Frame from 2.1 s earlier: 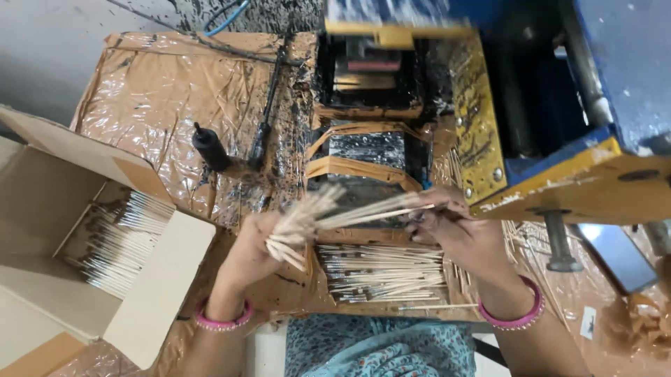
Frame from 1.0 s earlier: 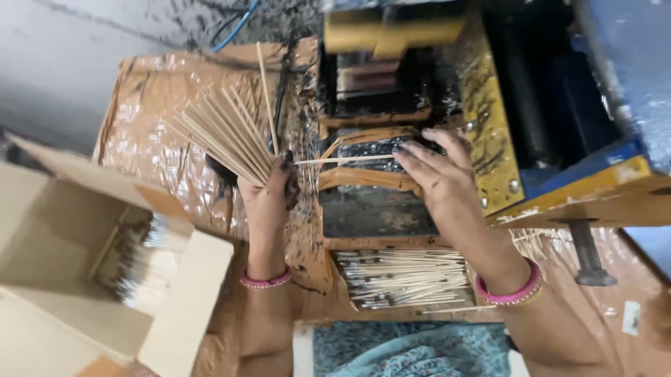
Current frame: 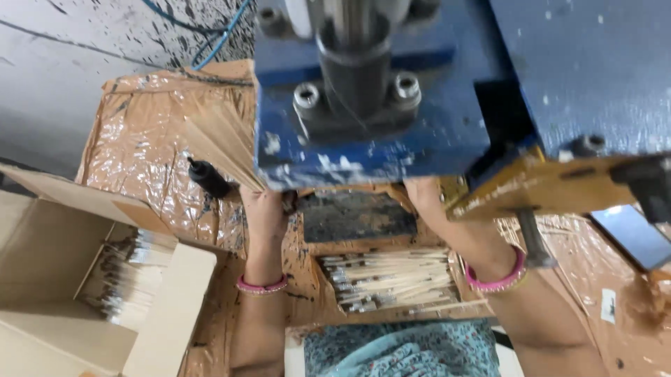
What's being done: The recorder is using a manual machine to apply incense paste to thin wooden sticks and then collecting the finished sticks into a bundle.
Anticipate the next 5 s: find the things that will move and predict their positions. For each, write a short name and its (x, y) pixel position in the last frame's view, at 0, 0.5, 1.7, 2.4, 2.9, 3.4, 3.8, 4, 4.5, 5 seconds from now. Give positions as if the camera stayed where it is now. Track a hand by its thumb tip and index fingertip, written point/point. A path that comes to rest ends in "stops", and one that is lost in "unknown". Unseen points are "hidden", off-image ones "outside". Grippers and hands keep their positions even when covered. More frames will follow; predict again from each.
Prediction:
bundle of thin wooden sticks: (229, 147) (356, 270) (260, 223) (233, 147) (229, 123) (192, 234) (267, 225) (223, 141) (246, 126) (201, 255)
thin wooden stick: hidden hidden hidden hidden hidden hidden (358, 235) (322, 173) hidden hidden
left hand: (280, 173)/(282, 168) (327, 269)/(324, 269) (277, 238)/(272, 225) (273, 177)/(279, 172) (284, 159)/(287, 151) (242, 244)/(246, 238) (293, 249)/(292, 239) (267, 176)/(273, 167) (286, 161)/(289, 165) (262, 260)/(262, 250)
right hand: (433, 178)/(434, 164) (463, 244)/(461, 223) unknown

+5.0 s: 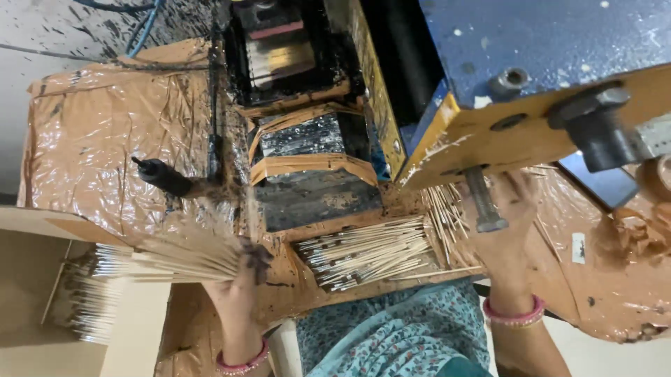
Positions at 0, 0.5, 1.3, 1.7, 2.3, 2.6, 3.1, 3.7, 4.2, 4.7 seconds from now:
bundle of thin wooden sticks: (189, 257) (195, 135) (239, 206) (305, 284) (209, 114) (210, 110) (226, 247) (184, 98) (195, 112) (353, 233)
thin wooden stick: hidden (304, 164) (344, 166) hidden hidden hidden hidden hidden hidden hidden
thin wooden stick: hidden hidden hidden (364, 245) (310, 148) (315, 145) hidden hidden hidden hidden
left hand: (253, 254)/(251, 245) (250, 163)/(256, 159) (256, 208)/(256, 194) (299, 267)/(297, 260) (257, 148)/(265, 136) (256, 145)/(262, 134) (268, 249)/(271, 248) (235, 140)/(245, 140) (242, 143)/(250, 134) (323, 247)/(316, 239)
right hand: (462, 196)/(472, 177) (371, 176)/(348, 161) (431, 181)/(423, 172) (416, 243)/(407, 208) (379, 161)/(355, 143) (382, 150)/(368, 138) (473, 200)/(489, 185) (358, 145)/(333, 135) (366, 139)/(347, 127) (446, 224)/(443, 196)

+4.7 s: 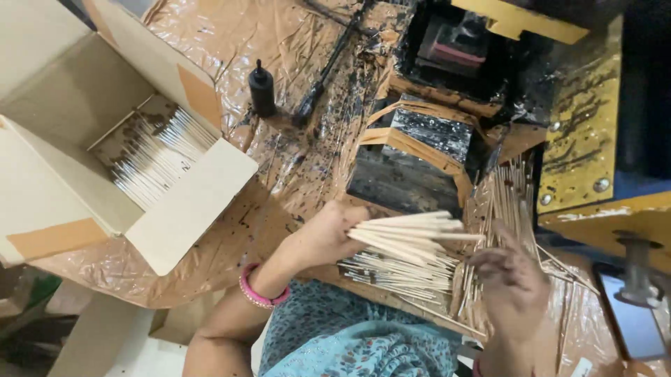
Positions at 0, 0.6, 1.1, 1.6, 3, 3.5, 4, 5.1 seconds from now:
bundle of thin wooden sticks: (404, 235) (294, 41) (279, 140) (396, 232) (300, 197) (298, 65) (306, 71) (318, 61)
thin wooden stick: (446, 236) (378, 119) (439, 124) hidden hidden hidden hidden hidden
thin wooden stick: hidden hidden hidden hidden (367, 195) (382, 133) hidden hidden
left hand: (368, 235)/(365, 225) (323, 100)/(332, 97) (291, 162)/(294, 153) (349, 237)/(346, 230) (325, 218)/(332, 210) (325, 124)/(328, 128) (336, 120)/(340, 126) (336, 114)/(332, 126)
right hand: (492, 263)/(502, 236) (432, 153)/(427, 122) (494, 109)/(487, 97) (444, 259)/(439, 249) (488, 243)/(510, 219) (441, 160)/(431, 141) (444, 182)/(445, 172) (445, 158)/(442, 135)

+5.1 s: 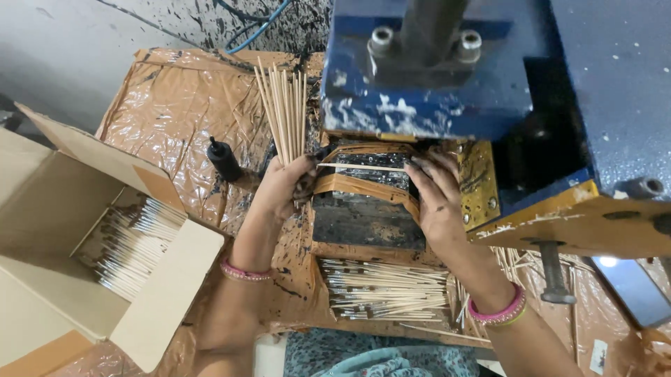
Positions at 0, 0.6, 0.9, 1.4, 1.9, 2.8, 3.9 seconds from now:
bundle of thin wooden sticks: (284, 115) (164, 257) (271, 263) (254, 120) (286, 126) (278, 190) (200, 236)
thin wooden stick: (364, 167) (328, 259) hidden hidden hidden hidden hidden
thin wooden stick: hidden hidden (321, 244) (346, 166) hidden hidden hidden
left hand: (310, 158)/(309, 170) (231, 250)/(241, 238) (277, 286)/(280, 277) (296, 161)/(298, 170) (313, 166)/(312, 181) (299, 218)/(308, 215) (256, 238)/(261, 234)
right hand: (417, 182)/(408, 163) (391, 256)/(378, 244) (337, 290)/(333, 258) (411, 186)/(393, 169) (432, 194)/(428, 188) (430, 232)/(421, 221) (521, 255)/(528, 257)

